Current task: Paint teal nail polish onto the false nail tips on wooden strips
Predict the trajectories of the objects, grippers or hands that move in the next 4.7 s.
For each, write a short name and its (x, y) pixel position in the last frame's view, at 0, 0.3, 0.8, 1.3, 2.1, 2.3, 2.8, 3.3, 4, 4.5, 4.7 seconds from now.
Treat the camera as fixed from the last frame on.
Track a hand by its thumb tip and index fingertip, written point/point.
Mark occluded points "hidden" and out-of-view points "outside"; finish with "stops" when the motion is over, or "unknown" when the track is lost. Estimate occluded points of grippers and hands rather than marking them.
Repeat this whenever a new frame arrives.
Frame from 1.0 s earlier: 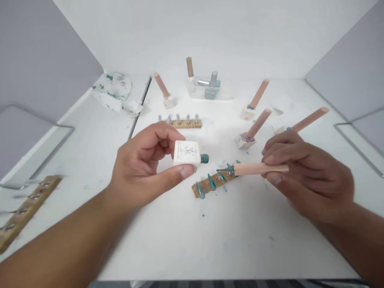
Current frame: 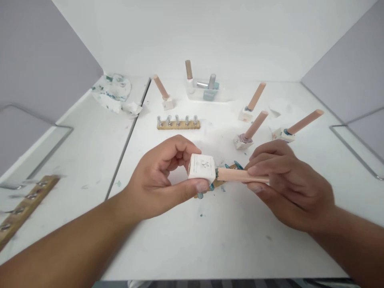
white square nail polish bottle with teal neck: (202, 168) (191, 159) (189, 156) (188, 156) (185, 152) (184, 149) (189, 157) (204, 173) (201, 170) stops
long peach polish cap with brush: (241, 176) (250, 174) (235, 185) (239, 196) (258, 177) (259, 162) (257, 161) (242, 172) stops
left hand: (208, 186)/(207, 166) (197, 173)/(191, 159) (194, 171)/(188, 153) (195, 172)/(187, 152) (190, 165)/(183, 144) (189, 157)/(182, 144) (194, 164)/(189, 151) (205, 187)/(202, 165) (203, 184)/(207, 163) stops
right hand: (250, 180)/(249, 177) (260, 177)/(256, 174) (247, 185)/(236, 187) (252, 196)/(243, 202) (266, 179)/(262, 176) (270, 166)/(267, 159) (271, 162)/(266, 158) (250, 175)/(248, 171) (249, 176)/(251, 170) (246, 176)/(248, 172) (247, 175)/(247, 171)

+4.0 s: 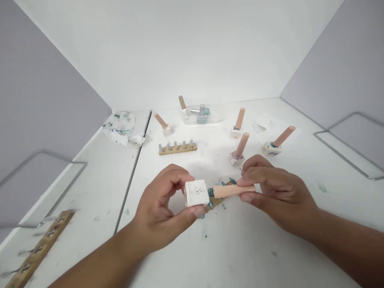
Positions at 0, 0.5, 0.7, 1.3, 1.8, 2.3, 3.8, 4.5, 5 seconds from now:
white square nail polish bottle with teal neck: (197, 193) (197, 193) (198, 193) (198, 192) (198, 192) (197, 192) (184, 179) stops
left hand: (201, 205)/(201, 187) (202, 204)/(203, 184) (203, 205)/(203, 186) (200, 203)/(201, 182) (201, 204)/(201, 184) (201, 205)/(201, 184) (189, 190)/(188, 169) (188, 191)/(186, 167) (190, 191)/(186, 167)
right hand: (241, 192)/(239, 188) (238, 193)/(237, 189) (240, 192)/(237, 188) (238, 190)/(237, 189) (238, 189)/(235, 187) (238, 186)/(237, 188) (234, 193)/(235, 195) (235, 191)/(234, 196) (238, 193)/(240, 198)

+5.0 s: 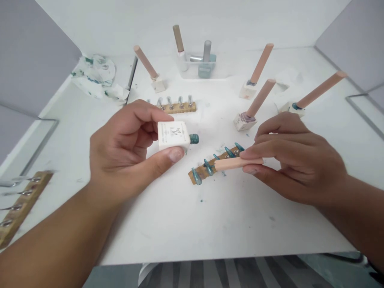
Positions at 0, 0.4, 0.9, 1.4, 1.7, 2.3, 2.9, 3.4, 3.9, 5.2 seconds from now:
white square nail polish bottle with teal neck: (175, 135) (175, 135) (174, 134) (174, 134) (174, 134) (173, 134) (173, 134) (173, 133) (172, 134) (188, 141)
long peach polish cap with brush: (237, 162) (234, 159) (239, 165) (246, 171) (253, 169) (240, 166) (254, 176) (242, 178) (240, 175) (255, 137)
left hand: (184, 153)/(178, 118) (183, 154)/(177, 118) (184, 152)/(178, 118) (183, 152)/(176, 117) (184, 152)/(178, 121) (183, 151)/(180, 121) (182, 151)/(178, 116) (183, 152)/(177, 120) (180, 151)/(173, 128) (190, 157)/(190, 132)
right hand: (245, 159)/(247, 164) (241, 158)/(243, 162) (248, 163)/(249, 168) (255, 168)/(255, 174) (257, 165)/(257, 169) (247, 165)/(248, 170) (261, 173)/(256, 178) (253, 177)/(244, 180) (253, 172)/(244, 177) (269, 134)/(262, 131)

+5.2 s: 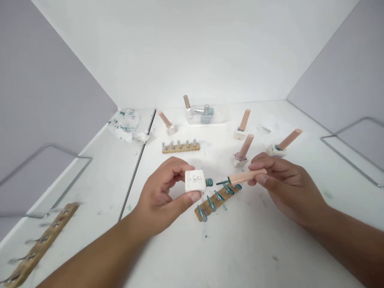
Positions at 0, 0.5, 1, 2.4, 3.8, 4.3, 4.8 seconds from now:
white square nail polish bottle with teal neck: (196, 181) (200, 181) (204, 186) (192, 178) stops
long peach polish cap with brush: (246, 176) (243, 174) (237, 184) (242, 185) (244, 189) (243, 189) (241, 188)
left hand: (197, 193)/(197, 175) (202, 191)/(202, 176) (206, 198)/(207, 177) (191, 191)/(197, 166) (195, 190)/(194, 164) stops
right hand: (255, 174)/(250, 171) (253, 173)/(247, 170) (244, 187)/(238, 182) (248, 185)/(248, 187) (248, 187)/(250, 191) (248, 188)/(250, 193) (245, 185)/(246, 189)

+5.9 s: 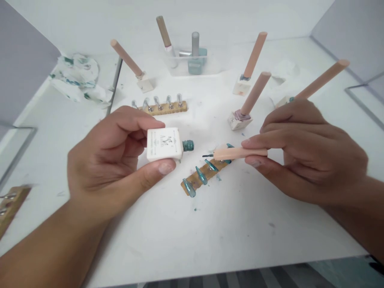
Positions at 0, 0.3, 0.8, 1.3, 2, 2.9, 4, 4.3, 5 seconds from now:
white square nail polish bottle with teal neck: (166, 144) (166, 144) (164, 145) (165, 144) (165, 144) (165, 143) (170, 145) (172, 137) (191, 120)
long peach polish cap with brush: (238, 153) (240, 158) (250, 168) (254, 166) (261, 162) (250, 164) (269, 151) (273, 137) (290, 128)
left hand: (173, 165)/(167, 123) (173, 164)/(165, 123) (171, 165)/(164, 124) (172, 162)/(168, 121) (171, 163)/(168, 123) (170, 163)/(166, 122) (173, 162)/(171, 135) (177, 149)/(173, 130) (203, 131)/(191, 109)
right hand: (247, 150)/(247, 158) (249, 154)/(251, 162) (262, 167)/(259, 172) unknown

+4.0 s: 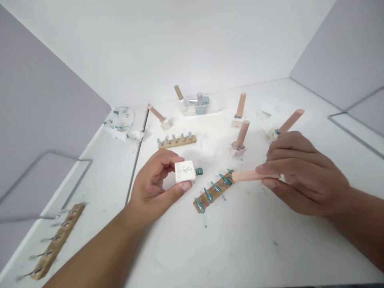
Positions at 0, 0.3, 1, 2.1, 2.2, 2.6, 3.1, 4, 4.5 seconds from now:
white square nail polish bottle with teal neck: (186, 172) (188, 166) (199, 157) (200, 161) (201, 161) (205, 164) (215, 173) (209, 171) (211, 172)
long peach polish cap with brush: (254, 175) (254, 165) (263, 160) (253, 159) (255, 158) (259, 165) (265, 177) (272, 173) (264, 169)
left hand: (188, 184)/(187, 166) (191, 174)/(188, 162) (206, 164)/(199, 149) (202, 167)/(197, 153) (201, 168)/(198, 153) (204, 169)/(201, 156) (218, 186)/(215, 159) (208, 184)/(206, 155) (211, 187)/(207, 155)
right hand: (265, 173)/(262, 177) (265, 163)/(263, 166) (274, 159)/(274, 160) (266, 159)/(265, 158) (267, 160)/(265, 157) (270, 168)/(270, 165) (276, 183)/(281, 171) (281, 178)/(289, 170) (280, 163)/(272, 170)

